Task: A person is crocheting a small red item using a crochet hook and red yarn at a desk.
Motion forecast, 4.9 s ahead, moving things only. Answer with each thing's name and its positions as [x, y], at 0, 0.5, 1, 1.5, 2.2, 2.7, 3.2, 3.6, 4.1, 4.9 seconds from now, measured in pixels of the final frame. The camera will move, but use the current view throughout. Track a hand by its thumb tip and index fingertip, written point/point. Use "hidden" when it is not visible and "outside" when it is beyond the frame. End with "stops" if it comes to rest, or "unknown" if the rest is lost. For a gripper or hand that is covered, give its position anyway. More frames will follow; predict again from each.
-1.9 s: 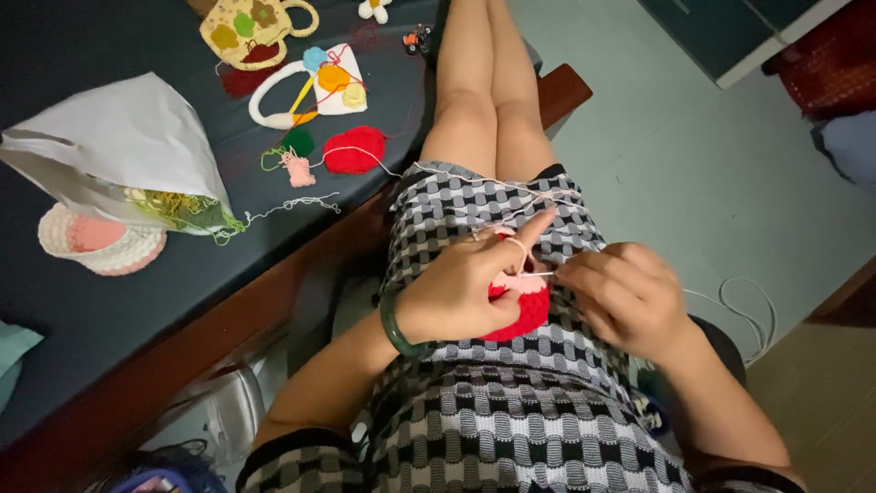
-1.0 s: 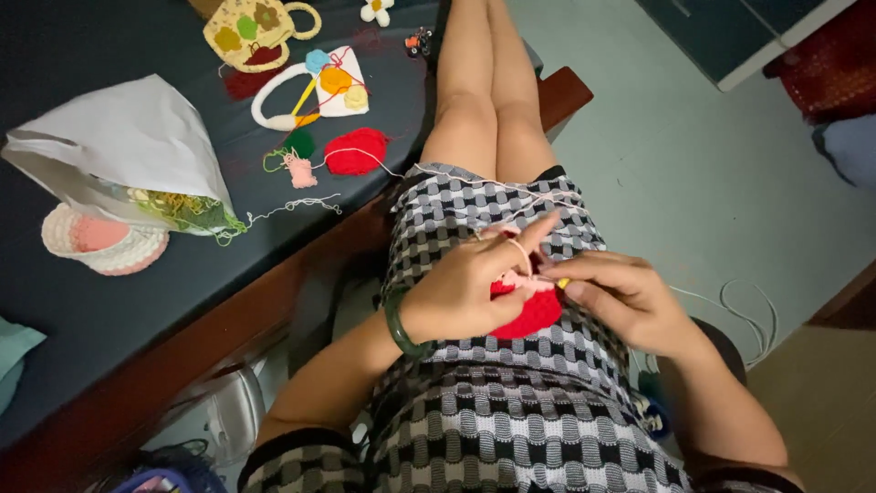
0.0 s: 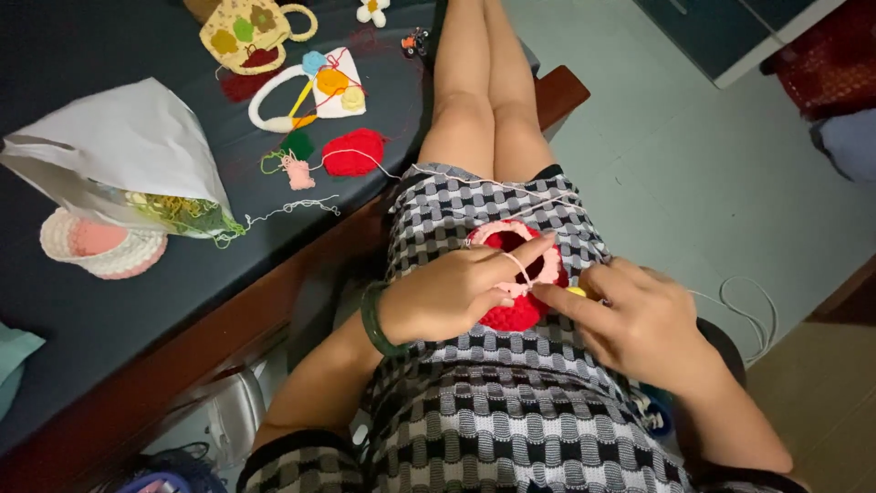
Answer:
red crochet pouch with pink rim: [517, 277] [513, 273] [513, 242] [517, 241] [525, 282] [498, 235] [512, 279] [516, 295] [520, 299] [494, 264]
yellow crochet hook: [575, 292] [564, 281] [557, 259] [547, 254] [548, 271] [546, 262] [549, 268] [547, 273] [567, 291] [549, 261]
left hand: [514, 291]/[558, 234] [519, 285]/[557, 227] [532, 275]/[528, 193] [530, 278]/[513, 186] [521, 272]/[539, 249] [535, 262]/[553, 221] [530, 276]/[519, 261] [506, 285]/[511, 278] [507, 297]/[519, 296] [472, 295]/[482, 272]
right hand: [578, 308]/[547, 295] [569, 306]/[542, 281] [562, 263]/[554, 242] [551, 270]/[543, 251] [584, 284]/[550, 267] [549, 271]/[546, 251] [550, 278]/[555, 261] [567, 283]/[556, 275] [574, 291]/[562, 291] [555, 263]/[531, 259]

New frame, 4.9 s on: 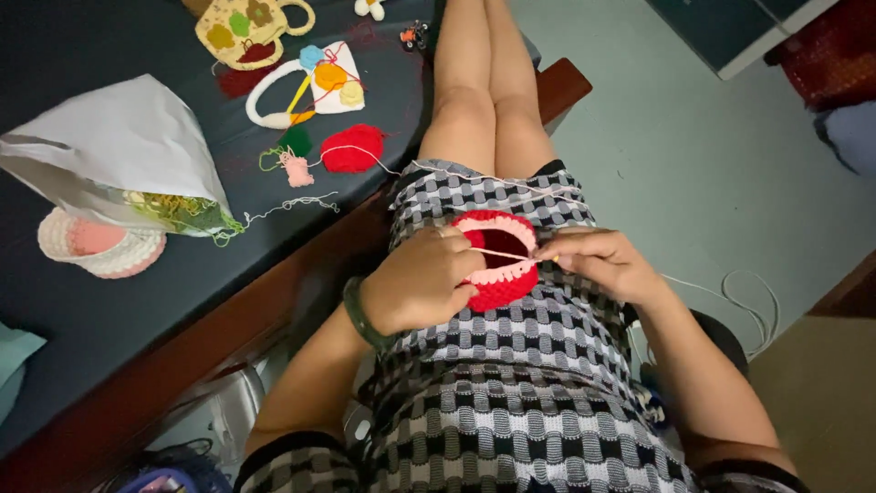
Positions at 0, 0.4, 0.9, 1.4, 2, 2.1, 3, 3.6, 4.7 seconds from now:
red crochet pouch with pink rim: [495, 260] [487, 258] [513, 248] [511, 247] [508, 248] [508, 247] [492, 235] [484, 231] [507, 270]
yellow crochet hook: [550, 257] [542, 282] [542, 254] [544, 252] [573, 262] [572, 261] [549, 269] [535, 273] [551, 268]
left hand: [473, 291]/[483, 268] [494, 297]/[499, 300] [517, 272]/[524, 255] [515, 263]/[531, 218] [514, 264]/[532, 227] [513, 264]/[532, 229] [514, 251]/[525, 209] [518, 251]/[518, 214] [526, 274]/[528, 233]
right hand: [556, 260]/[532, 255] [571, 277]/[538, 280] [561, 260]/[535, 252] [568, 258]/[536, 249] [583, 273]/[542, 262] [579, 273]/[540, 260] [544, 273]/[521, 253] [535, 257]/[526, 238] [556, 275]/[526, 257]

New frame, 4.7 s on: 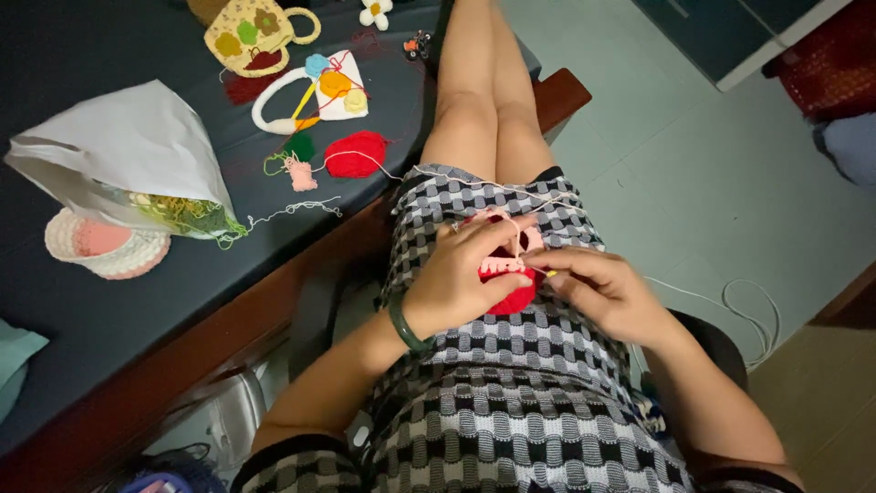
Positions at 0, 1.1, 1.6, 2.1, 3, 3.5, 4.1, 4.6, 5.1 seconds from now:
red crochet pouch with pink rim: [506, 274] [517, 288] [522, 287] [531, 283] [487, 208] [488, 207] [503, 220] [487, 218] [494, 215]
yellow crochet hook: [550, 273] [547, 274] [565, 275] [561, 272] [576, 241] [586, 230] [599, 239] [586, 247] [569, 265]
left hand: [526, 278]/[527, 237] [503, 284]/[565, 241] [523, 284]/[565, 226] [553, 291]/[564, 238] [453, 291]/[467, 283] [461, 210]/[449, 202] [502, 226]/[494, 226] [493, 253]/[487, 251] [495, 238]/[493, 240]
right hand: [556, 280]/[526, 261] [570, 280]/[555, 278] [576, 281]/[557, 263] [562, 271]/[552, 264] [515, 245]/[504, 239] [513, 238]/[505, 233] [523, 255]/[518, 252] [515, 271]/[509, 268] [501, 276]/[496, 276]

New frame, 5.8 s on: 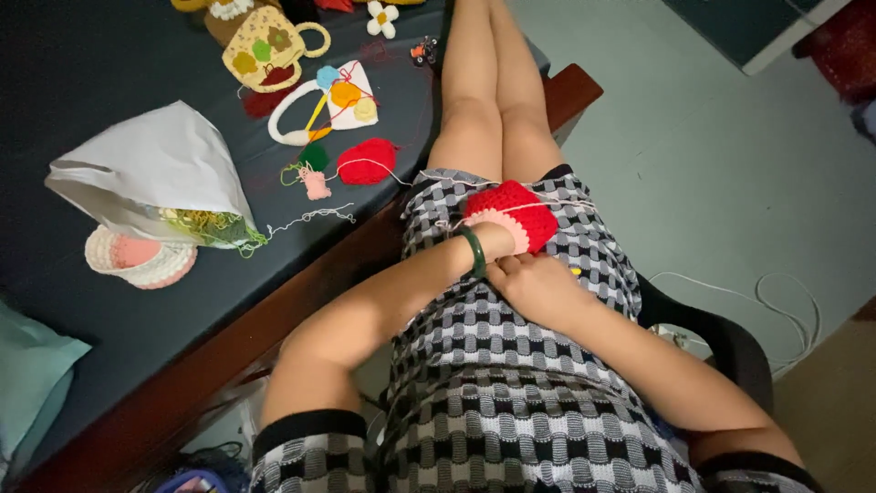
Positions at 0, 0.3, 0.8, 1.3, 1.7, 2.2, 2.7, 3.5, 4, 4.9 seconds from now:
red crochet pouch with pink rim: [512, 216] [513, 213] [522, 204] [524, 210] [524, 209] [516, 249] [516, 248] [508, 257] [503, 250] [497, 261]
yellow crochet hook: [575, 271] [583, 273] [566, 257] [548, 239] [551, 243] [559, 274] [556, 268] [531, 231] [527, 208] [520, 203]
left hand: [523, 237]/[516, 236] [518, 234]/[515, 240] [497, 241]/[512, 216] [511, 238]/[506, 238] [516, 245]/[508, 243] [515, 248]/[518, 262] [478, 227]/[491, 239] [509, 218]/[510, 219] [517, 215]/[505, 232] [497, 246]/[497, 258]
right hand: [505, 277]/[496, 269] [513, 271]/[510, 267] [527, 248]/[514, 226] [542, 250]/[534, 229] [543, 249]/[537, 238] [536, 288]/[528, 278] [539, 280]/[530, 276] [533, 243]/[518, 226] [530, 222]/[520, 189] [505, 300]/[516, 262]

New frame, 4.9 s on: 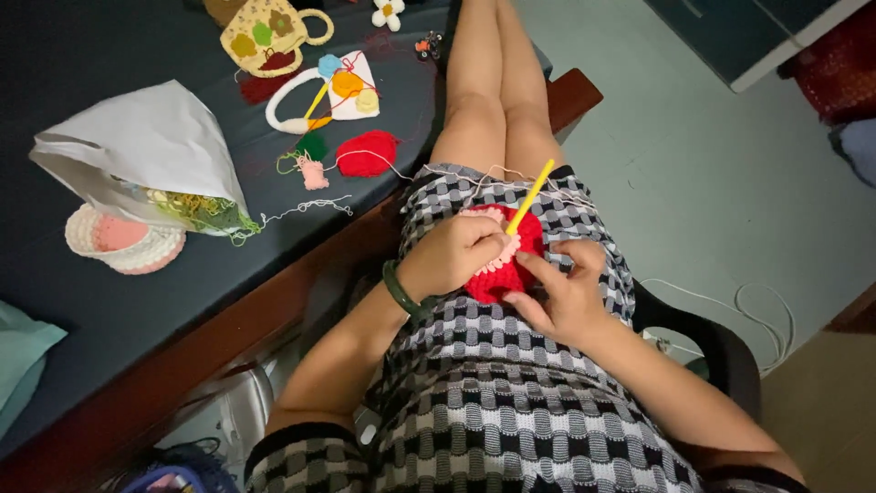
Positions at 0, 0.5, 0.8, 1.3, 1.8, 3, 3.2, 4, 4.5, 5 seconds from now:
red crochet pouch with pink rim: [504, 256] [500, 257] [500, 254] [507, 247] [514, 244] [506, 255] [504, 255] [508, 227] stops
yellow crochet hook: [530, 199] [521, 193] [520, 190] [514, 172] [540, 183] [532, 187] [528, 184] [458, 164] [445, 174] [437, 178]
left hand: [505, 240]/[503, 252] [506, 237]/[501, 249] [503, 234]/[500, 246] [502, 227]/[508, 234] [506, 235]/[519, 234] [502, 237]/[506, 246] [498, 236]/[504, 240] [478, 210]/[483, 215] [478, 210]/[470, 220] [475, 209]/[460, 219]
right hand: [510, 295]/[523, 257] [501, 305]/[510, 260] [499, 311]/[507, 267] [501, 303]/[503, 263] [503, 298]/[503, 261] [502, 311]/[504, 269] [500, 316]/[502, 274] [503, 299]/[506, 254] [504, 300]/[507, 258] [502, 303]/[505, 261]

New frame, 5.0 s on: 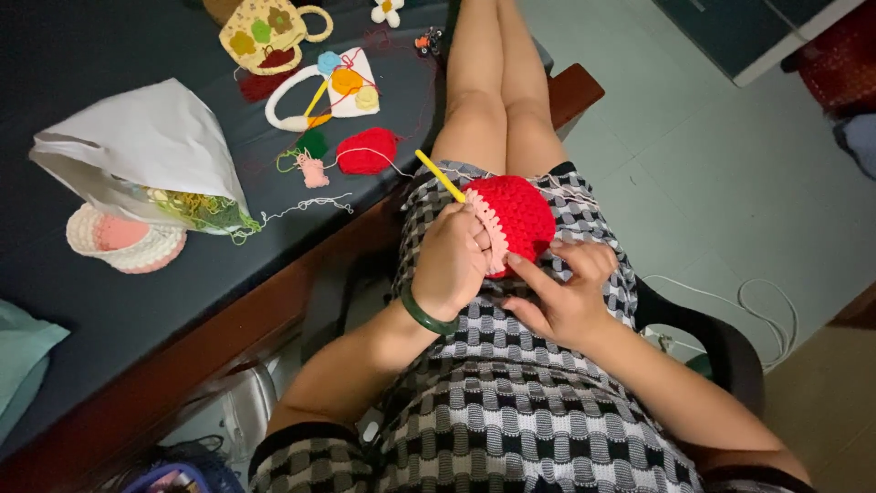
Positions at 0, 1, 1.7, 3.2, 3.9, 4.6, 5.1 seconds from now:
red crochet pouch with pink rim: [508, 225] [500, 220] [508, 242] [517, 220] [505, 198] [516, 226] [519, 224]
yellow crochet hook: [441, 177] [454, 162] [560, 155] [515, 257] [574, 243] [572, 227] [553, 227]
left hand: [479, 208]/[464, 218] [489, 187]/[495, 188] [544, 206]/[535, 203] [502, 272]/[501, 240] [561, 243]/[562, 236] [502, 223]/[527, 226] [492, 251]/[501, 250]
right hand: [506, 304]/[509, 261] [517, 245]/[513, 226] [523, 252]/[511, 246] [526, 258]/[518, 252] [534, 265]/[538, 270] [530, 257]/[521, 251] [520, 264]/[513, 254]

